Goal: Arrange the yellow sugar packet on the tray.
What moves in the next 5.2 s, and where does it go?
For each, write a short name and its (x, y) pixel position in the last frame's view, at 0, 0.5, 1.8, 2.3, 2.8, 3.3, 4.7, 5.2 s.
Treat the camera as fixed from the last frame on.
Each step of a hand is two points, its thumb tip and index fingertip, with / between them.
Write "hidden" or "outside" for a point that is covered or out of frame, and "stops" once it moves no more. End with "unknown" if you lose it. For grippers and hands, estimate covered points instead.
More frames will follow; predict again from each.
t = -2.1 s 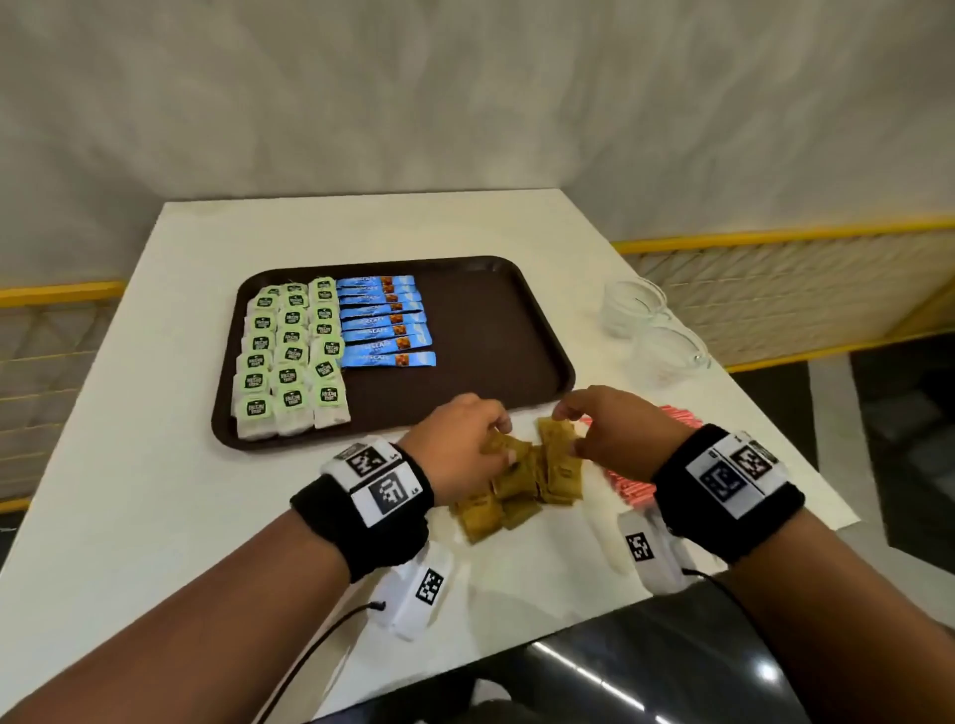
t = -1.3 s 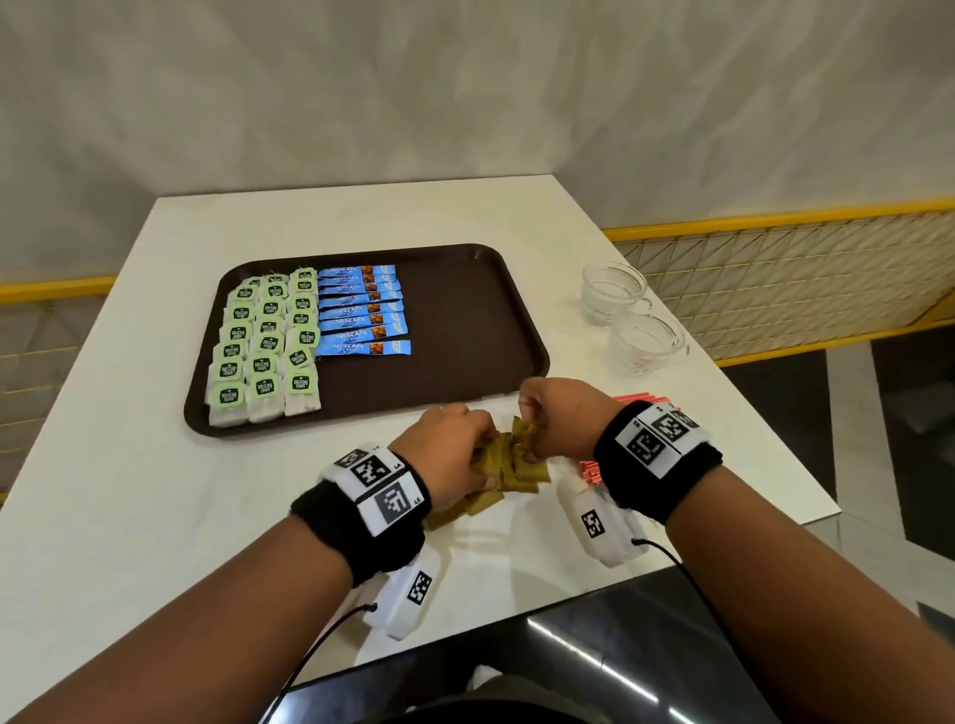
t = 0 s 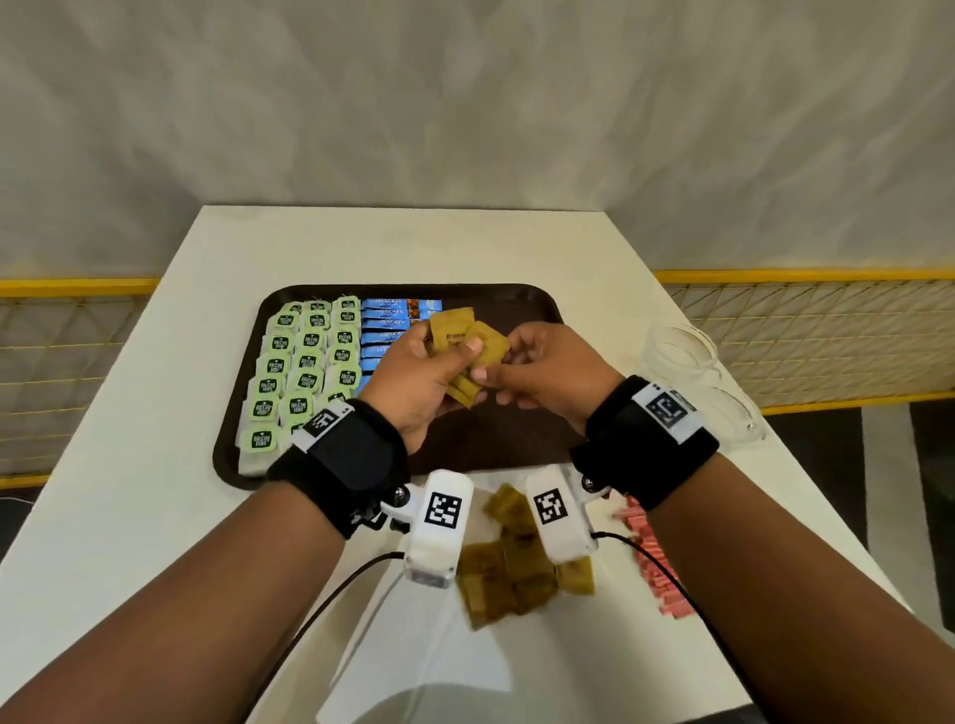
yellow sugar packet: hidden hidden (426, 294) (485, 308) (479, 307) hidden (480, 300) (480, 300)
yellow sugar packet: hidden hidden hidden (397, 304) (414, 309) (458, 308) (458, 322) (458, 322)
yellow sugar packet: hidden hidden hidden hidden hidden (406, 307) (481, 314) (483, 315)
left hand: (479, 338)/(476, 327) (431, 282)/(440, 278) (419, 297)/(414, 286) (402, 303)/(409, 297) (419, 309)/(414, 306) (397, 308)/(404, 303) (416, 313)/(420, 311) (413, 325)/(418, 323)
right hand: (473, 373)/(495, 362) (476, 280)/(484, 278) (429, 291)/(438, 296) (492, 305)/(496, 308) (480, 297)/(487, 301) (460, 305)/(472, 300) (489, 318)/(496, 314) (487, 311)/(508, 321)

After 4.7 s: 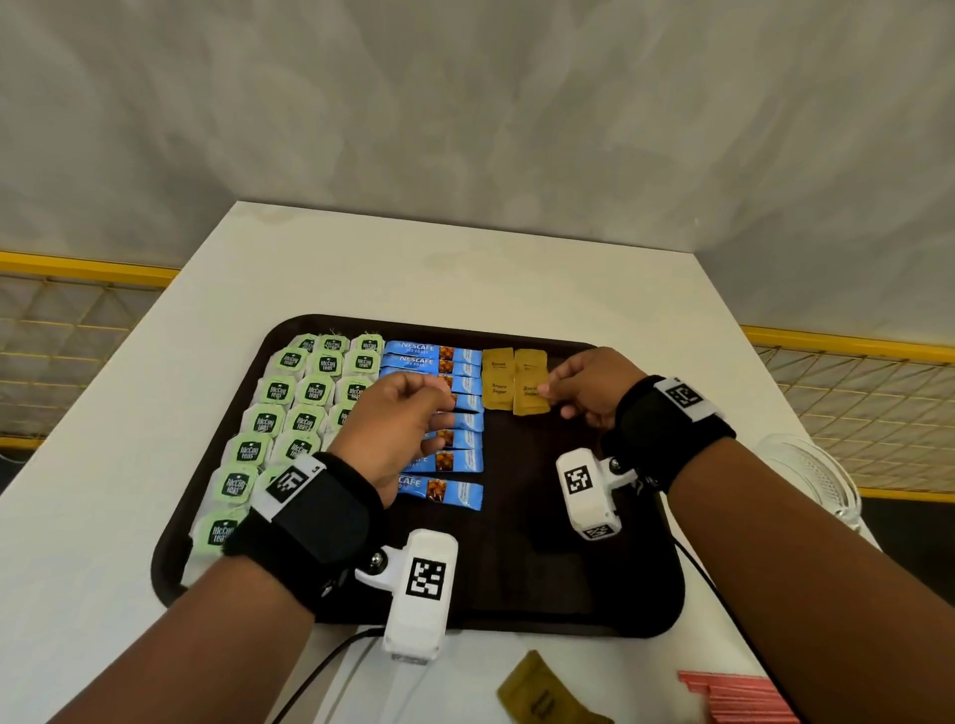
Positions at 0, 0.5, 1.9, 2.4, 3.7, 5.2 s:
yellow sugar packet: hidden hidden hidden outside (500, 412) (499, 404)
yellow sugar packet: hidden hidden hidden hidden (448, 430) (536, 415)
left hand: (444, 384)/(451, 382) (437, 406)/(444, 406) outside (533, 647)/(532, 634) (434, 420)/(428, 406) (446, 409)/(444, 402)
right hand: (539, 390)/(548, 386) (537, 385)/(563, 402) outside outside (503, 398)/(520, 399) (538, 416)/(559, 409)

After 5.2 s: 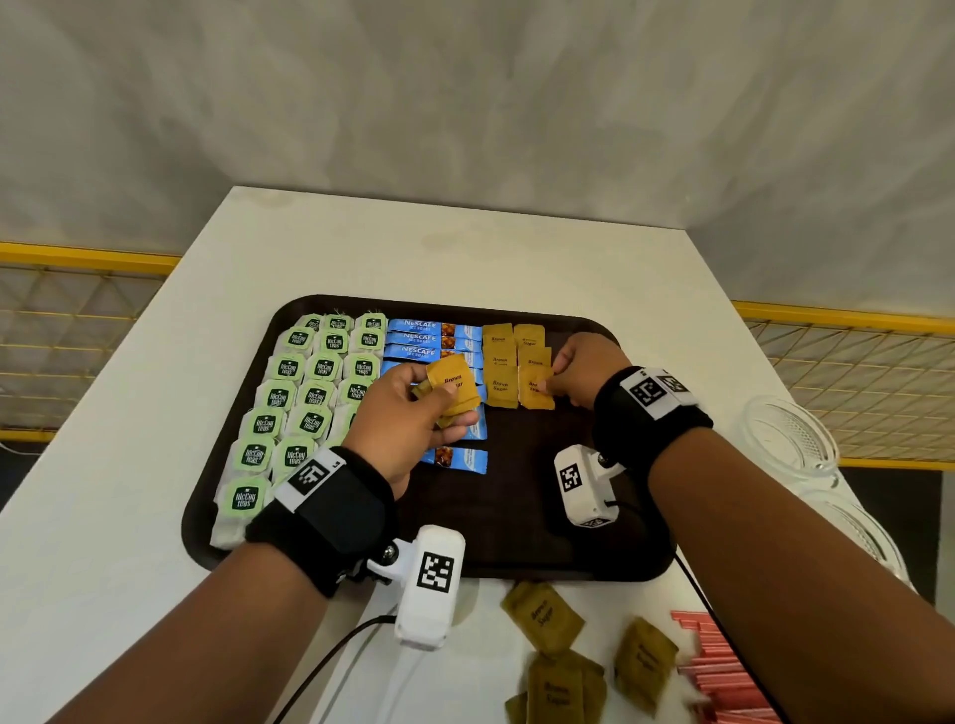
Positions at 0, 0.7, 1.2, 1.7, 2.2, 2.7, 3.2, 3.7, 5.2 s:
yellow sugar packet: (454, 382) (508, 403) stops
yellow sugar packet: hidden (445, 398) (462, 406) (530, 403) (538, 410) (535, 399) stops
yellow sugar packet: (645, 663) (645, 663) (645, 663) (645, 663) (645, 663) (645, 663) (637, 664) (634, 675) (598, 502)
bunch of yellow sugar packets: (558, 688) (558, 688) (558, 688) (558, 688) (558, 688) (558, 688) (558, 688) outside (511, 555)
left hand: (451, 380)/(449, 374) (439, 388)/(441, 375) (466, 408)/(440, 371) (487, 405)/(466, 378) (470, 414)/(461, 398) (565, 589)/(571, 575) (544, 612)/(565, 607) outside (531, 568)/(518, 547)
right hand: (537, 388)/(558, 380) (503, 397)/(524, 387) (483, 358)/(495, 387) (526, 382)/(532, 383) (530, 396)/(557, 390) (616, 567)/(632, 566) (650, 654)/(650, 621) (646, 671)/(652, 659) (603, 494)/(610, 499)

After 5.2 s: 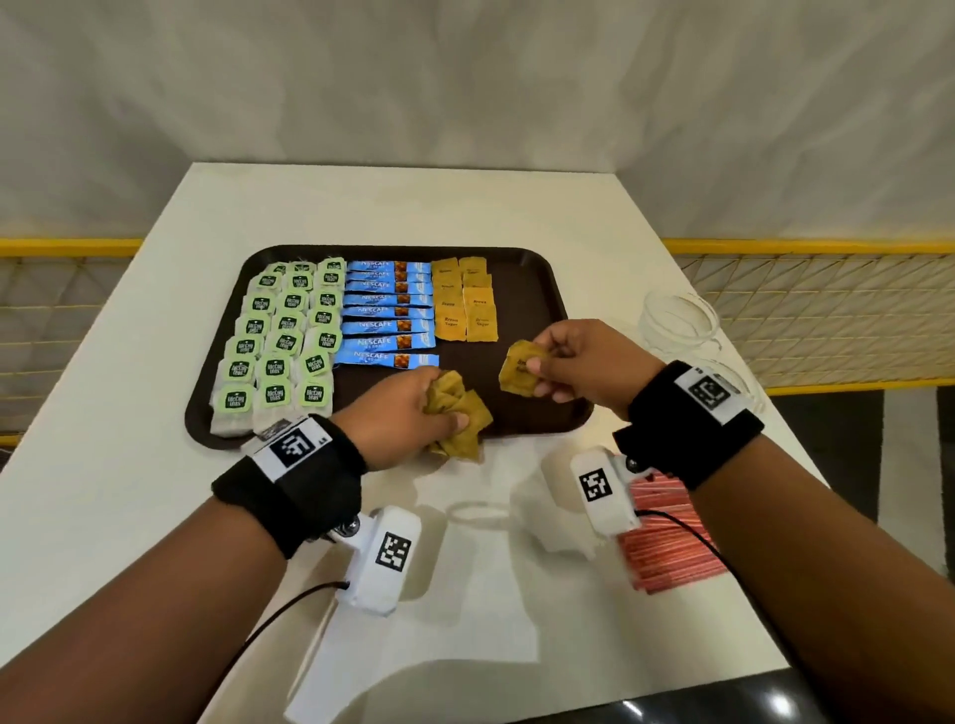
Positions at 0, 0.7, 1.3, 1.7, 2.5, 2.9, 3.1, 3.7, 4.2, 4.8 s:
yellow sugar packet: (522, 367) (450, 341) hidden hidden (443, 325) stops
yellow sugar packet: hidden hidden (444, 330) (447, 346) (484, 339) (483, 341) hidden hidden hidden hidden
yellow sugar packet: hidden hidden hidden hidden hidden hidden (409, 330) (430, 350) (437, 345) (431, 339)
bunch of yellow sugar packets: (457, 415) (406, 358) (412, 328) (409, 325) (396, 335) (399, 336) (402, 329) (402, 326) (392, 339) (403, 326)
left hand: (470, 416)/(461, 406) (401, 356)/(413, 343) (425, 328)/(422, 309) (437, 328)/(423, 307) (415, 331)/(403, 314) (405, 336)/(405, 320) (420, 336)/(414, 317) (417, 337)/(411, 321) (396, 335)/(403, 326) (422, 332)/(420, 323)
right hand: (526, 361)/(530, 362) (446, 336)/(466, 325) (442, 314)/(445, 313) (449, 337)/(455, 329) (491, 343)/(501, 339) (465, 324)/(487, 334) (423, 339)/(431, 330) (444, 357)/(453, 357) (458, 356)/(470, 350) (439, 346)/(447, 336)

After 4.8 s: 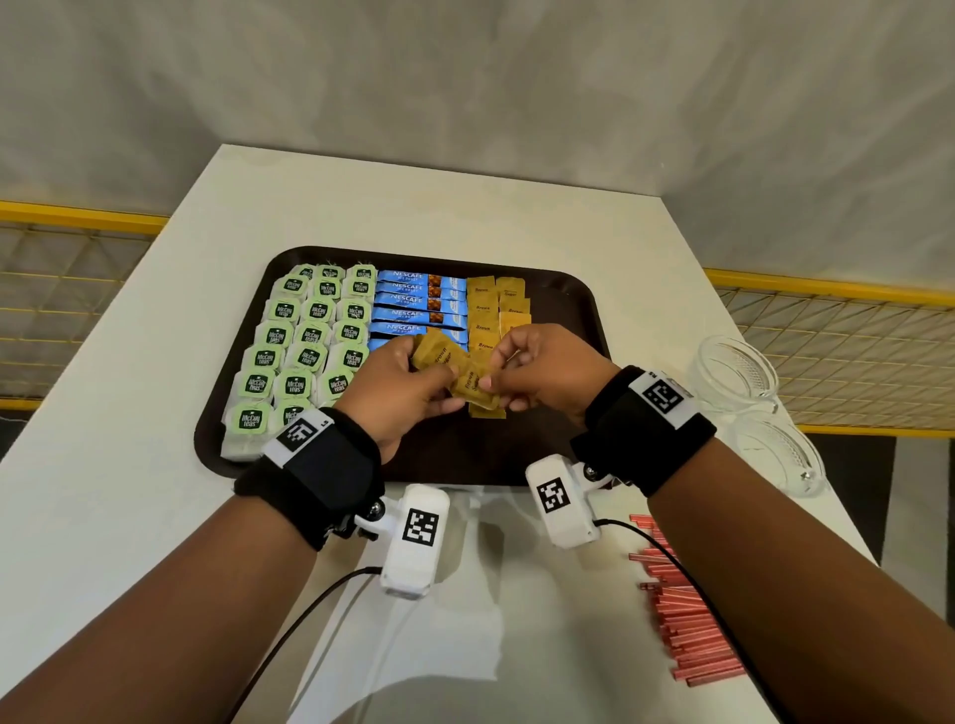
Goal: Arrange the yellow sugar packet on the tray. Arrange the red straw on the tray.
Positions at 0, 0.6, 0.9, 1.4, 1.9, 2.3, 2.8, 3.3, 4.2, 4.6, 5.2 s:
yellow sugar packet: (476, 379) (525, 395) (524, 402) hidden hidden hidden hidden (527, 388) stops
yellow sugar packet: hidden (443, 363) (450, 373) (483, 394) (487, 423) stops
yellow sugar packet: hidden hidden hidden (433, 371) (434, 384) (464, 394) (519, 406) (533, 435) stops
bunch of red straws: (688, 620) (688, 620) (688, 620) (688, 620) (688, 620) (688, 620) (688, 620) (688, 620) (688, 620) (688, 620) (728, 617)
left hand: (460, 367)/(458, 356) (449, 354)/(455, 353) (446, 374)/(456, 369) (456, 381)/(462, 382) (430, 377)/(449, 381) (460, 389)/(478, 390) (494, 401)/(490, 396) (483, 424)/(490, 406) (550, 445)/(544, 432) (706, 571)/(691, 547) (728, 652)/(724, 608)
right hand: (477, 383)/(486, 373) (531, 390)/(540, 389) (532, 394)/(548, 388) (484, 399)/(497, 393) (496, 407)/(509, 420) (487, 375)/(482, 379) (526, 403)/(532, 409) (544, 417)/(562, 423) (574, 456)/(602, 469) (749, 635)/(740, 585) (760, 663)/(748, 618)

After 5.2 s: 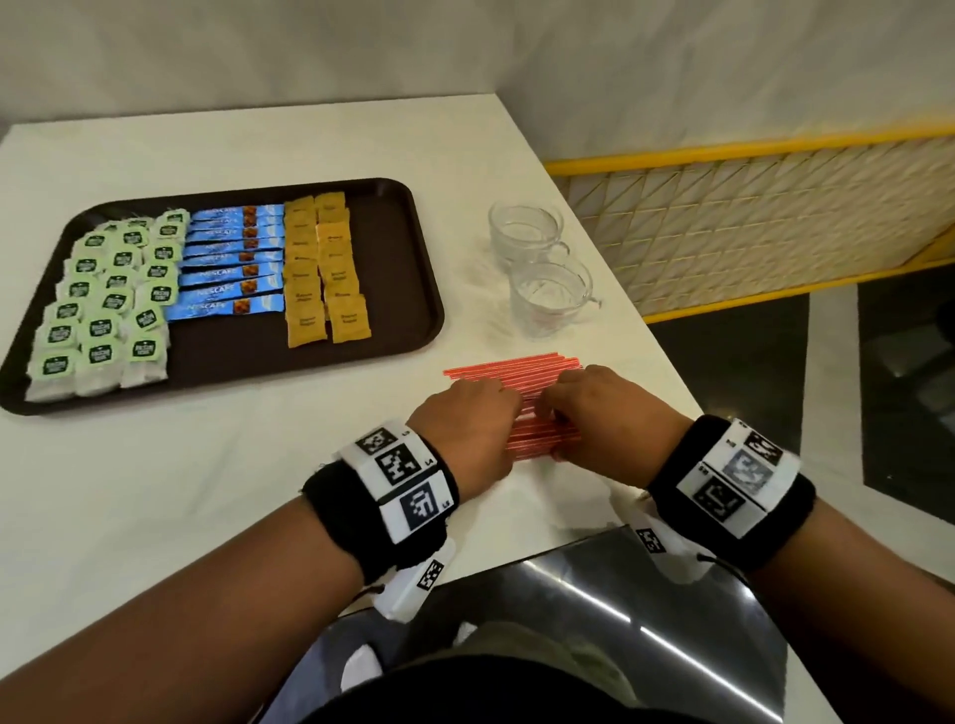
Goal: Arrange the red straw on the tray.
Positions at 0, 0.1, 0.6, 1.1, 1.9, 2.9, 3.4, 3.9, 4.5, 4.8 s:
bunch of red straws: (533, 430) (535, 430) (540, 427) (538, 432) (471, 406) (257, 371) (285, 369) (283, 371) (277, 367) (277, 361)
left hand: (515, 450)/(516, 419) (514, 448)/(515, 425) (520, 437)/(519, 416) (519, 447)/(523, 426) (468, 426)/(469, 400) (303, 333)/(277, 378) (311, 369)/(309, 399) (306, 367)/(316, 390) (309, 374)/(306, 379) (315, 389)/(308, 403)
right hand: (550, 454)/(542, 424) (550, 451)/(542, 430) (544, 452)/(542, 426) (533, 451)/(533, 423) (459, 429)/(468, 412) (362, 361)/(348, 351) (203, 388)/(199, 309) (197, 388)/(185, 316) (202, 372)/(240, 363) (210, 357)/(240, 357)

